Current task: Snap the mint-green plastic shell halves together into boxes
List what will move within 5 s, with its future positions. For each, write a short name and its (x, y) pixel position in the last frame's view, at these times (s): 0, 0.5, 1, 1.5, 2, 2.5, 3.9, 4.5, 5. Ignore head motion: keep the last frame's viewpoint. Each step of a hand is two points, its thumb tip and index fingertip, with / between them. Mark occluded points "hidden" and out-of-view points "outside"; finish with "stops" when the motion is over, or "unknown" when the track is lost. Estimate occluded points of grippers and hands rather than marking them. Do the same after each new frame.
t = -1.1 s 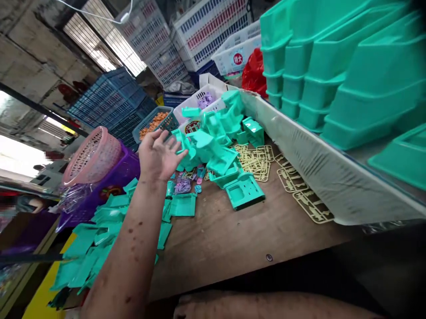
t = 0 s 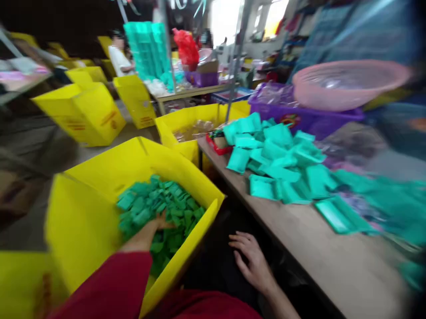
mint-green plain shell half: (264, 187) (264, 187) (264, 187) (260, 191) outside outside (344, 296) (344, 292) (345, 310)
right hand: (235, 251)/(227, 247) (226, 253)/(223, 247) outside outside outside (335, 308)/outside outside/(408, 293) outside/(402, 291) outside/(422, 310)

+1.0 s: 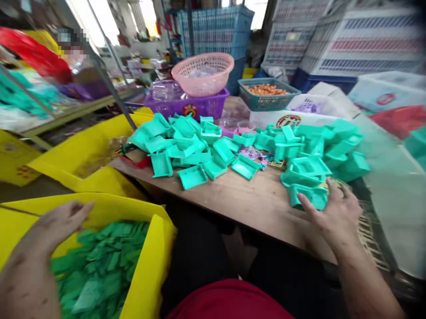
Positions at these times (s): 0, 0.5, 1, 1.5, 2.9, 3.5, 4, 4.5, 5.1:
mint-green shell half with moulded recess: (308, 197) (323, 217) (326, 243) (292, 214) (277, 222) (276, 221) (282, 230) (283, 232) (279, 233)
mint-green plain shell half: (192, 177) (192, 178) (348, 254) (272, 237) (256, 224) (255, 221) (258, 233) (261, 233) (259, 238)
left hand: (102, 187)/(98, 193) (186, 170)/(179, 165) (344, 266)/(333, 218) (274, 247)/(257, 202) (272, 264)/(247, 192) (274, 262)/(248, 190) (276, 276)/(254, 201) (281, 281)/(256, 204) (281, 296)/(251, 206)
right hand: (295, 190)/(316, 180) (348, 237)/(338, 203) (350, 254)/(322, 210) (257, 235)/(289, 212) (288, 236)/(278, 199) (286, 234)/(276, 199) (290, 251)/(283, 205) (292, 249)/(284, 207) (289, 247)/(277, 205)

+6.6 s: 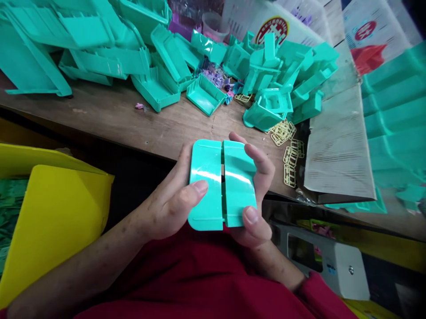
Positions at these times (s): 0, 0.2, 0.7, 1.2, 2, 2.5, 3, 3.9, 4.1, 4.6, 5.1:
mint-green shell half with moulded recess: (239, 183) (237, 184) (235, 184) (241, 195) (241, 194) (244, 200) (253, 183) (217, 177) (221, 176) (220, 172) (240, 186)
mint-green plain shell half: (206, 184) (205, 183) (205, 185) (208, 198) (210, 197) (213, 202) (228, 193) (211, 216) (215, 215) (210, 203) (239, 221)
left hand: (211, 181)/(216, 153) (210, 182)/(216, 152) (209, 183)/(214, 152) (212, 201)/(211, 153) (219, 201)/(218, 158) (237, 213)/(226, 163) (227, 189)/(228, 166) (223, 277)/(201, 157) (235, 253)/(218, 165) (246, 225)/(211, 166) (245, 271)/(243, 175)
right hand: (229, 207)/(244, 149) (191, 203)/(240, 148) (191, 199)/(235, 146) (189, 204)/(251, 160) (201, 231)/(236, 167) (196, 238)/(254, 161) (235, 221)/(259, 140) (195, 233)/(228, 168) (199, 237)/(230, 171) (203, 241)/(224, 170) (240, 261)/(254, 173)

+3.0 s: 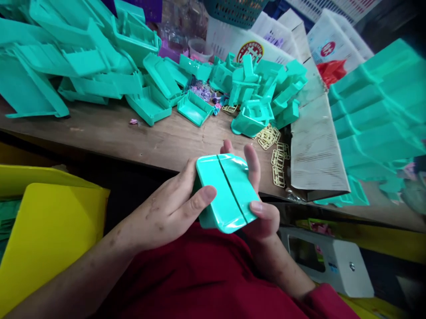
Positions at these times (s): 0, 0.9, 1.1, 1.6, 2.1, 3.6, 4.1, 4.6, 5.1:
mint-green shell half with moulded recess: (239, 184) (209, 182) (212, 180) (211, 177) (225, 187) (228, 194) (226, 187) (231, 188) (237, 175)
mint-green plain shell half: (217, 195) (203, 217) (205, 215) (200, 204) (227, 218) (228, 213) (228, 210) (232, 211) (241, 213)
left hand: (215, 191)/(216, 171) (216, 271)/(191, 164) (226, 249)/(205, 170) (232, 220)/(200, 172) (235, 264)/(227, 177) (229, 224)/(230, 188) (240, 230)/(227, 180) (243, 233)/(231, 183) (215, 224)/(209, 165)
right hand: (225, 220)/(241, 146) (191, 238)/(217, 173) (195, 240)/(219, 175) (199, 244)/(215, 175) (230, 255)/(236, 174) (252, 190)/(224, 186) (262, 199)/(233, 166) (259, 191)/(236, 168) unknown

